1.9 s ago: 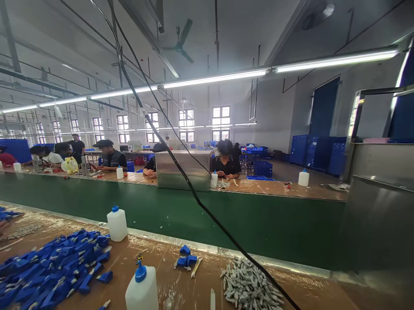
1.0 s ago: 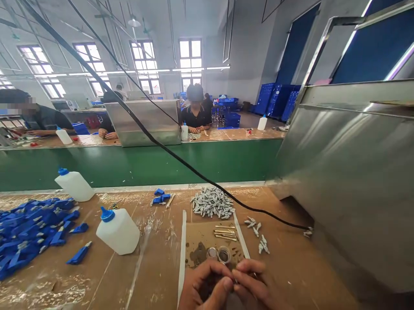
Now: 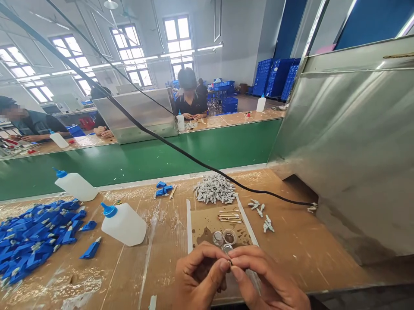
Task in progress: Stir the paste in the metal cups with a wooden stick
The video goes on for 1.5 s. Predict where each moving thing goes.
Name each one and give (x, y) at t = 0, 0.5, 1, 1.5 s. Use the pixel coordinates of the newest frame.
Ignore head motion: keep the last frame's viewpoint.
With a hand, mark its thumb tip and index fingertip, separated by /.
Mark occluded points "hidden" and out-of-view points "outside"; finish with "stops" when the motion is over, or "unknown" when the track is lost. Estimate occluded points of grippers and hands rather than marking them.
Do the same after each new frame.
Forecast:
left hand: (229, 260)/(229, 265) (239, 268)/(239, 263) (231, 263)/(235, 263) (227, 261)/(233, 263)
right hand: (235, 266)/(231, 268) (243, 261)/(239, 268) (240, 260)/(237, 269) (238, 260)/(235, 268)

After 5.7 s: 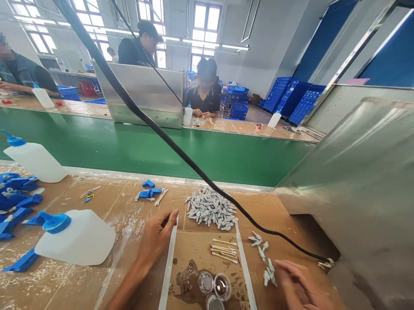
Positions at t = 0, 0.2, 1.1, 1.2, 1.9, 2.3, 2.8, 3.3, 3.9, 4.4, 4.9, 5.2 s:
thin wooden swab stick: (224, 242) (224, 242) (216, 241) (217, 236) (235, 288) (224, 294) (221, 288) (220, 288) (216, 296) (216, 293) (216, 289) (217, 290)
left hand: (177, 212)/(172, 228) (179, 214)/(173, 230) (156, 283)/(160, 283) (156, 283)/(159, 285) (162, 280)/(163, 283) stops
right hand: (270, 270)/(265, 262) (239, 258)/(233, 249) (223, 238)/(222, 243) (225, 239)/(223, 242) (244, 287)/(233, 276) (237, 289)/(224, 274) (233, 288)/(218, 273) (233, 289)/(216, 279) (230, 292)/(217, 286) (231, 291)/(217, 286) (232, 291)/(219, 285) (234, 293)/(221, 286)

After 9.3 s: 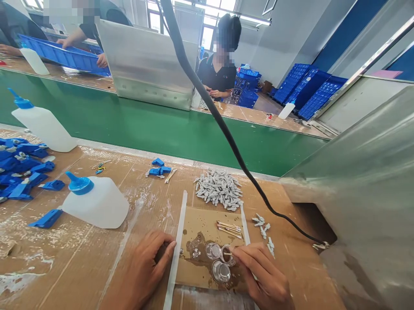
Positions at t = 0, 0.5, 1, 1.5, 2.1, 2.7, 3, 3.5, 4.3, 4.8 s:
thin wooden swab stick: (228, 253) (228, 256) (231, 253) (233, 251) (231, 251) (230, 252) (233, 251) (239, 251) (248, 254) (252, 254)
right hand: (240, 258)/(231, 250) (238, 258)/(229, 251) (243, 260)/(232, 252) (246, 261)/(235, 251) (243, 260)/(234, 251) (242, 259)/(234, 252) (246, 258)/(239, 250) (254, 258)/(246, 250) (263, 261)/(257, 254) (266, 259)/(261, 250)

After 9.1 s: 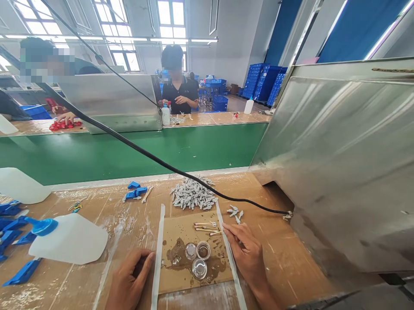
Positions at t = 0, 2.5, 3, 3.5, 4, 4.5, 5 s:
thin wooden swab stick: (216, 233) hidden (224, 239) (225, 240) (224, 238) stops

